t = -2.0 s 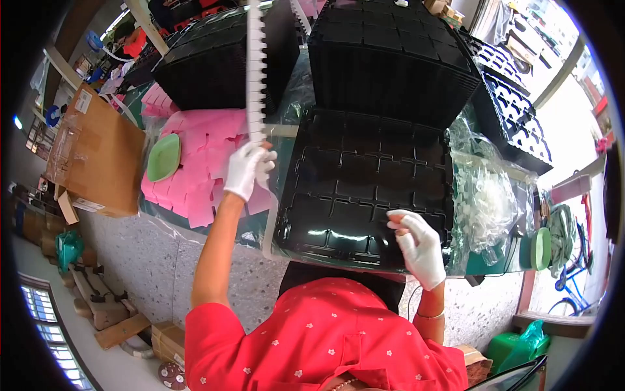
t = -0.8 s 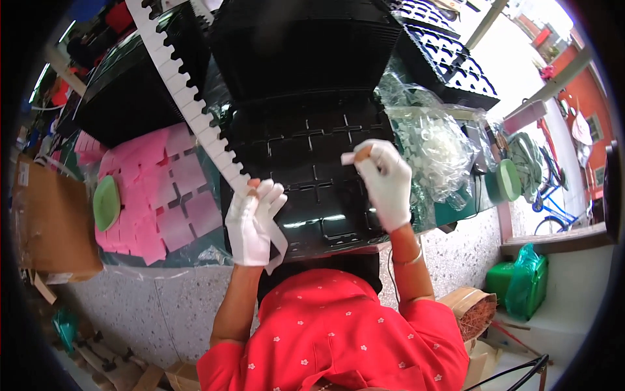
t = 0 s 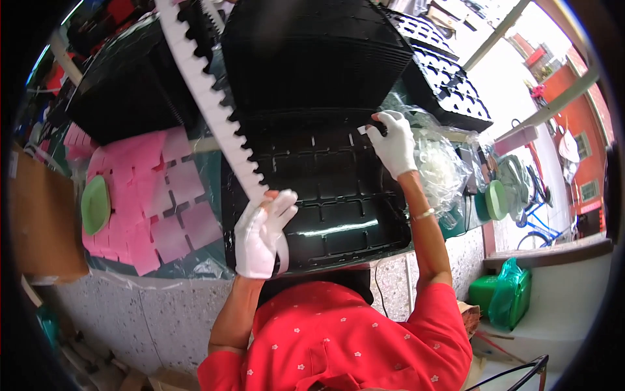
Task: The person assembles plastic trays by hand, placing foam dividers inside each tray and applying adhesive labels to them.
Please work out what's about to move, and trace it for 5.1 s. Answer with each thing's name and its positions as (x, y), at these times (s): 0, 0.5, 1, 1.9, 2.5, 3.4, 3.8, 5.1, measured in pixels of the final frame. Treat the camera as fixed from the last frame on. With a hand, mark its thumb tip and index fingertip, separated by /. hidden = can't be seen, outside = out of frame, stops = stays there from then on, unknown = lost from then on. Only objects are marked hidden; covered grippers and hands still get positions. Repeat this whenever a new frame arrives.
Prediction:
long white notched label strip: (220, 119) (251, 120) (230, 139) (209, 131) (212, 150) (206, 137) (225, 136) (219, 99)
small white adhesive label: hidden hidden (286, 215) (251, 133) (251, 133) hidden hidden hidden
left hand: (261, 207)/(274, 194) (287, 200)/(297, 182) (249, 183)/(257, 176) (223, 210)/(232, 198) (230, 196)/(236, 184) (213, 195)/(209, 175) (234, 197)/(248, 168) (250, 148)/(247, 111)
right hand: (367, 129)/(374, 119) (306, 218)/(311, 209) (307, 214)/(308, 213) (274, 124)/(280, 107) (264, 199)/(261, 197) (256, 131)/(259, 128) (396, 135)/(401, 126) (270, 156)/(256, 168)

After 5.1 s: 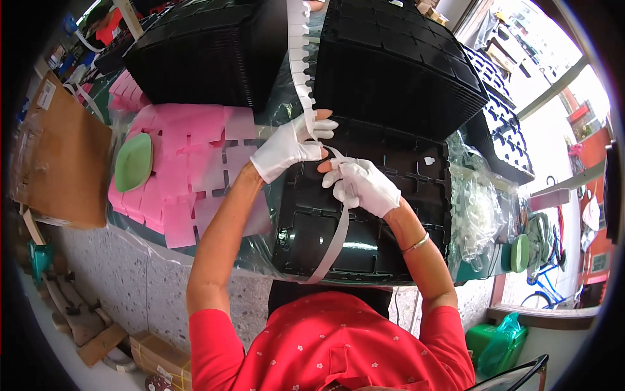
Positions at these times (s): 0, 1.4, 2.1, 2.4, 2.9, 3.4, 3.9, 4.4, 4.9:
long white notched label strip: (304, 93) (315, 100) (334, 78) (278, 102) (272, 149) (243, 183) (266, 165) (320, 159) (313, 134)
small white adhesive label: hidden hidden hidden hidden (315, 255) (311, 240) (309, 239) hidden hidden
left hand: (327, 152)/(327, 113) (322, 133)/(301, 104) (316, 132)/(317, 127) (320, 225)/(314, 219) (303, 259)/(294, 256) (274, 285)/(270, 270) (288, 275)/(273, 268) (332, 271)/(329, 265) (349, 263)/(350, 258)
right hand: (342, 165)/(324, 171) (335, 165)/(330, 148) (362, 159)/(355, 148) (350, 210)/(320, 215) (325, 249)/(325, 248) (319, 236)/(319, 236) (317, 242)/(319, 227) (349, 264)/(331, 272) (367, 262)/(361, 254)

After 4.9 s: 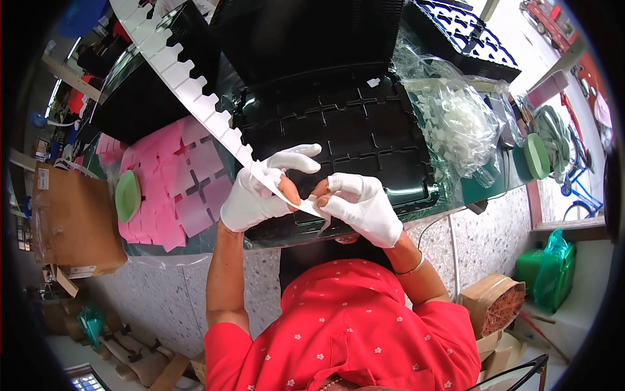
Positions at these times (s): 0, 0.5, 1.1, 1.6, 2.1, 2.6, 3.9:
long white notched label strip: (200, 106) (198, 104) (190, 116) (194, 109) (192, 92) (206, 152) (206, 152)
small white adhesive label: hidden (323, 185) (398, 173) (399, 177) (399, 176) (399, 176) hidden
left hand: (301, 211)/(296, 204) (308, 215)/(290, 209) (298, 213)/(285, 212) (306, 208)/(294, 208) (292, 182)/(286, 181) (209, 179)/(189, 150) (389, 220)/(395, 190)
right hand: (320, 205)/(312, 198) (318, 192)/(311, 198) (408, 171)/(409, 168) (404, 175)/(412, 169) (401, 198)/(404, 185) (413, 182)/(413, 173) (405, 179)/(405, 177)

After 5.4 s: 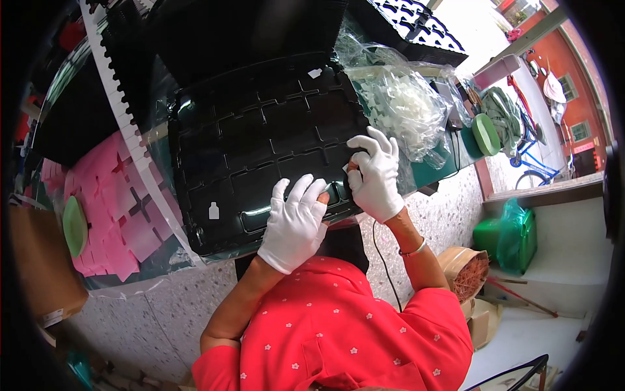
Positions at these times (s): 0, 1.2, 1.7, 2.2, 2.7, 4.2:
left hand: (325, 221)/(325, 194) (222, 222)/(209, 204) (221, 213)/(212, 202) (220, 215)/(212, 209) (219, 218)/(213, 207) (251, 242)/(225, 218)
right hand: (356, 171)/(355, 168) (237, 201)/(230, 196) (242, 198)/(232, 194) (239, 201)/(230, 195) (242, 200)/(235, 202) (238, 197)/(231, 201)

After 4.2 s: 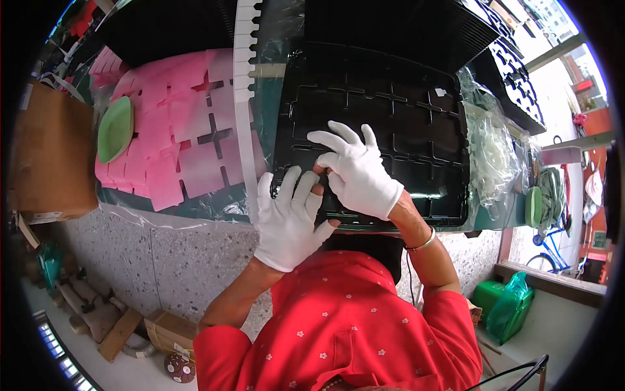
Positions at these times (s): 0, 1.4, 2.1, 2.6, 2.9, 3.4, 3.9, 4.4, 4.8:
small white adhesive label: (440, 92) (440, 92) (440, 92) (440, 92) (440, 92) (440, 92) (441, 93) (441, 93) (465, 99)
left hand: (329, 222)/(316, 189) (341, 229)/(323, 187) (317, 223)/(309, 198) (316, 226)/(302, 201) (337, 204)/(336, 177) (424, 129)/(425, 104) (430, 124)/(435, 99) (413, 147)/(419, 116) (348, 127)/(346, 93)
right hand: (336, 174)/(326, 174) (332, 170)/(324, 167) (322, 174)/(319, 171) (487, 144)/(486, 141) (483, 134)/(485, 128) (434, 97)/(429, 94) (436, 99)/(429, 97) (432, 97)/(432, 95) (450, 100)/(455, 99)

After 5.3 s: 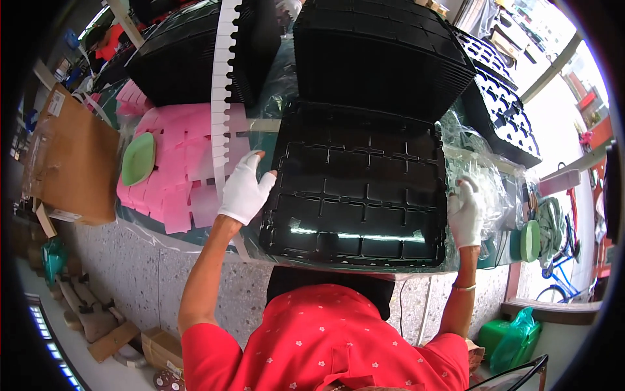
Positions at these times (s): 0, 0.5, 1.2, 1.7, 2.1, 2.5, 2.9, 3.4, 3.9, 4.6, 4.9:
pink foam divider sheet: (197, 166) (197, 166) (197, 166) (197, 166) (197, 166) (217, 160) (167, 178) (261, 179) (372, 181) (368, 182) (366, 183)
left hand: (270, 172)/(259, 154) (284, 202)/(264, 186) (200, 206)/(192, 194) (175, 172)/(162, 169) (184, 174)/(167, 167) (186, 176)/(169, 168) (169, 175)/(156, 169) (201, 181)/(225, 163) (297, 163)/(298, 158) (288, 162)/(283, 149) (288, 163)/(283, 150)
right hand: (452, 196)/(458, 180) (442, 202)/(450, 193) (408, 205)/(403, 188) (268, 213)/(257, 200) (236, 144)/(247, 134) (251, 144)/(258, 135) (211, 121)/(210, 117) (449, 109)/(426, 89) (445, 183)/(441, 179) (429, 173)/(432, 175) (430, 174)/(433, 179)

